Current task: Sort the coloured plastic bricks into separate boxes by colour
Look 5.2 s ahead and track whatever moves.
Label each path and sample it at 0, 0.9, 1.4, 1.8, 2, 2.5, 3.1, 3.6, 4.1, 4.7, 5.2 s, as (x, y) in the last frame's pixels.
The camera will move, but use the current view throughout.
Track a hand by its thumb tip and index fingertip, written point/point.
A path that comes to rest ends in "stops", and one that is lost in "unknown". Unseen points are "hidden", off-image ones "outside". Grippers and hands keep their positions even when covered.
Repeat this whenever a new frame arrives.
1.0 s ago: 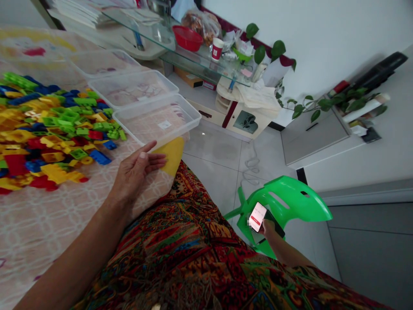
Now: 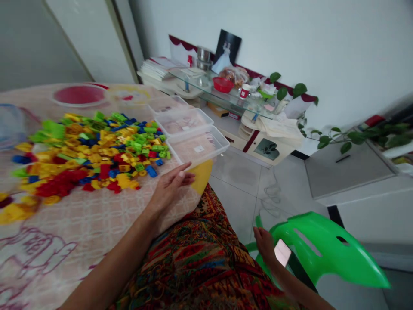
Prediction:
left hand: (184, 172)/(189, 164) (167, 161)/(172, 152) (161, 155)/(166, 149) (168, 152)/(166, 152) (168, 152)/(165, 152) unknown
right hand: (255, 226)/(258, 239) (209, 187)/(208, 189) (199, 159)/(198, 163) (193, 158)/(192, 162) (195, 159)/(192, 156) (183, 177)/(184, 166) (185, 182)/(184, 170) (186, 183)/(183, 171) (198, 175)/(193, 166) (189, 148)/(184, 146) (166, 126)/(167, 120)

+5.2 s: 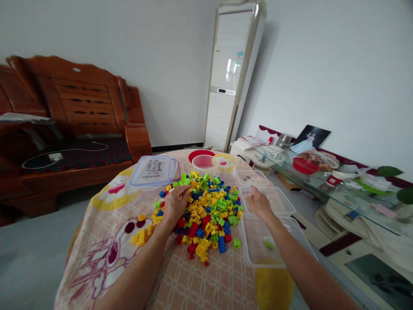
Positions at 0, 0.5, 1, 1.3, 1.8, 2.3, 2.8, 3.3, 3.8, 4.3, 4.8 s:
square green brick: (237, 243) (237, 243) (237, 243) (237, 243) (237, 243) (237, 243) (237, 243) (237, 243) (240, 243) (254, 239) (265, 247)
left hand: (188, 191)/(192, 187) (189, 192)/(193, 189) (189, 192)/(192, 189) (189, 192)/(192, 189) (189, 193)/(191, 189) (190, 200)/(194, 195) (210, 236)/(211, 231) (208, 235)/(211, 230) (239, 248)/(238, 244) (250, 242)/(256, 231) (215, 212)/(217, 202)
right hand: (247, 196)/(249, 190) (244, 188)/(243, 186) (245, 184)/(242, 186) (243, 183)/(241, 187) (250, 232)/(249, 232) (249, 252)/(250, 262) (246, 251)/(247, 258) (244, 250)/(248, 259) (252, 248)/(252, 257) (273, 247)/(268, 239) (272, 247)/(267, 239)

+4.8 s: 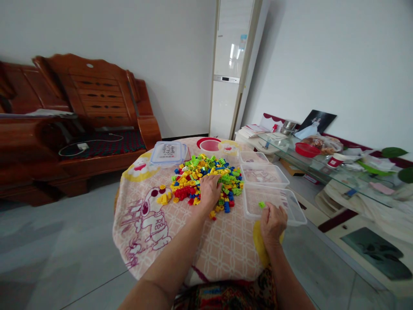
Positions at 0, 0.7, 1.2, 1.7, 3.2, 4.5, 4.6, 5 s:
small green brick: hidden (243, 196) (262, 204) stops
left hand: (220, 184)/(221, 177) (238, 197)/(243, 196) (225, 186)/(231, 179) (226, 186)/(228, 187) (251, 206)/(256, 202) (225, 191)/(224, 190) (230, 192)/(229, 191) (253, 209)/(255, 204)

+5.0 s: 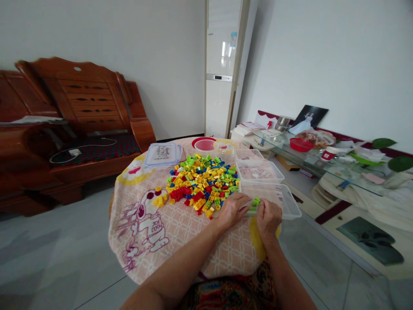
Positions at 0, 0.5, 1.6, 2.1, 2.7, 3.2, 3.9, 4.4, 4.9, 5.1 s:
left hand: (249, 206)/(251, 201) (217, 190)/(214, 188) (238, 197)/(244, 192) (220, 189)/(222, 187) (235, 194)/(239, 192) (227, 190)/(231, 187) (228, 198)/(228, 198) (230, 195)/(230, 193) (242, 202)/(246, 196) (226, 192)/(228, 189)

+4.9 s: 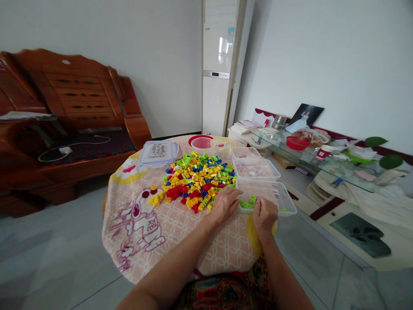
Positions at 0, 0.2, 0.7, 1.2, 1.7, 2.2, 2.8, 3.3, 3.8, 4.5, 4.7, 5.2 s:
left hand: (239, 200)/(242, 194) (223, 191)/(225, 187) (216, 189)/(216, 190) (216, 187)/(217, 188) (217, 188)/(218, 188) (240, 198)/(242, 194) (218, 188)/(218, 190) (219, 188)/(219, 191) (224, 187)/(223, 188) (214, 188)/(215, 189) (211, 189)/(212, 191) (211, 191)/(213, 191)

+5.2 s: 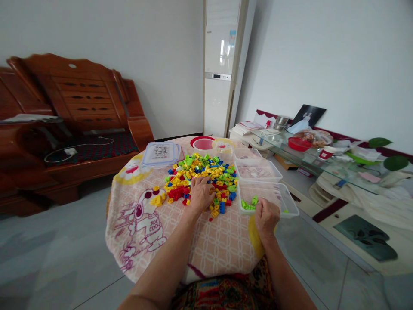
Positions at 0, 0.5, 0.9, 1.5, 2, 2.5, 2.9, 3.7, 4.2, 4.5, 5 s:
left hand: (213, 192)/(215, 192) (210, 191)/(214, 192) (213, 192)/(215, 193) (225, 190)/(225, 189) (229, 193)/(231, 189) (216, 202)/(215, 199) (218, 198)/(218, 196) (230, 200)/(236, 193) (200, 188)/(207, 188) (205, 202)/(209, 199) (205, 205)/(207, 203)

